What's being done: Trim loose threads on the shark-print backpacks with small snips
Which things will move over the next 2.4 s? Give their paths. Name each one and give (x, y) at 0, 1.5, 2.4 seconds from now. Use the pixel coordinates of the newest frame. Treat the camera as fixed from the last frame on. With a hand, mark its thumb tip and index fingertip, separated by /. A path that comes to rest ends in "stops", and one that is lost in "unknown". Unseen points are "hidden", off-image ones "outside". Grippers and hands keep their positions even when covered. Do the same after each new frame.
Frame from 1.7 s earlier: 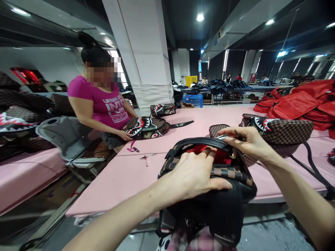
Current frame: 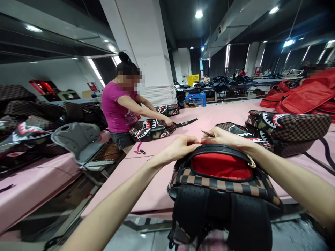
checkered shark-print backpack with black padded back: (222, 192) (217, 182) (215, 175)
small black thread snips: (208, 134) (231, 126) (248, 179)
left hand: (202, 144)/(198, 151) (233, 175)/(219, 176) (232, 143)/(214, 154)
right hand: (201, 141)/(207, 147) (222, 133)/(225, 138) (231, 176)/(234, 183)

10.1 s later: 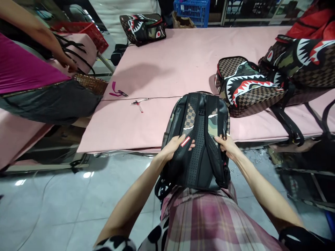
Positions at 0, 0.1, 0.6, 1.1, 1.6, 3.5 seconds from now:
checkered shark-print backpack with black padded back: (198, 142) (198, 142) (199, 147) (200, 145) (201, 144) (204, 127)
small black thread snips: (224, 137) (226, 143) (228, 153) hidden hidden (239, 99)
left hand: (188, 134)/(193, 139) (185, 140)/(192, 145) (179, 149)/(192, 154) (181, 149)/(194, 155) (183, 146)/(200, 150) (193, 92)/(194, 93)
right hand: (214, 137)/(223, 140) (216, 143)/(224, 147) (220, 154)/(226, 157) unknown

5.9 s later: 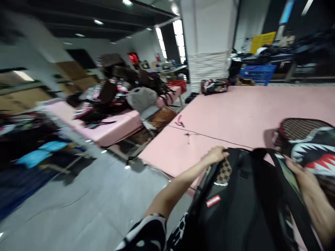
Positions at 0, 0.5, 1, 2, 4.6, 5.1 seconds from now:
checkered shark-print backpack with black padded back: (246, 206) (245, 203) (248, 199) (248, 216) (242, 223) (239, 223)
small black thread snips: hidden hidden hidden (333, 234) outside outside
left hand: (228, 154)/(226, 149) (268, 143)/(273, 145) (279, 150)/(266, 151) (277, 154)/(268, 155) unknown
right hand: (282, 157)/(275, 159) (280, 153)/(277, 160) (287, 160)/(278, 169) (314, 224)/(300, 219) (310, 235)/(308, 232) (322, 241)/(317, 239)

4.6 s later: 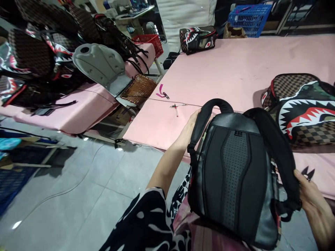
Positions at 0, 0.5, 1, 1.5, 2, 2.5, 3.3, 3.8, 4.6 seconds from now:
small black thread snips: (307, 176) (317, 180) (313, 180) (245, 141) (254, 162) (249, 162) (253, 166) (259, 147) hidden
right hand: (288, 173)/(286, 171) (298, 175)/(293, 174) (296, 173)/(293, 174) (254, 146)/(244, 136) (257, 160)/(251, 162) (255, 162)/(247, 161) (256, 163)/(249, 163) (258, 149)/(259, 144) (253, 146)/(251, 145)

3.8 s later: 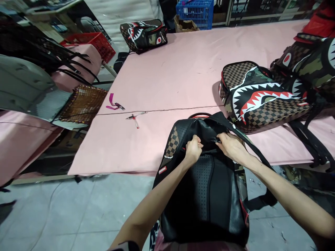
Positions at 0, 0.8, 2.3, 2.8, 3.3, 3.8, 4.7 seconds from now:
left hand: (199, 146)/(201, 142) (205, 154)/(205, 153) (194, 164)/(199, 159) (194, 162)/(199, 158) (198, 152)/(198, 149) (193, 148)/(195, 148) (196, 146)/(196, 149)
right hand: (218, 143)/(218, 139) (214, 141)/(213, 140) (207, 151)/(206, 150) (204, 151)/(204, 150) (209, 140)/(209, 138) (207, 146)/(209, 144) (206, 148)/(206, 148)

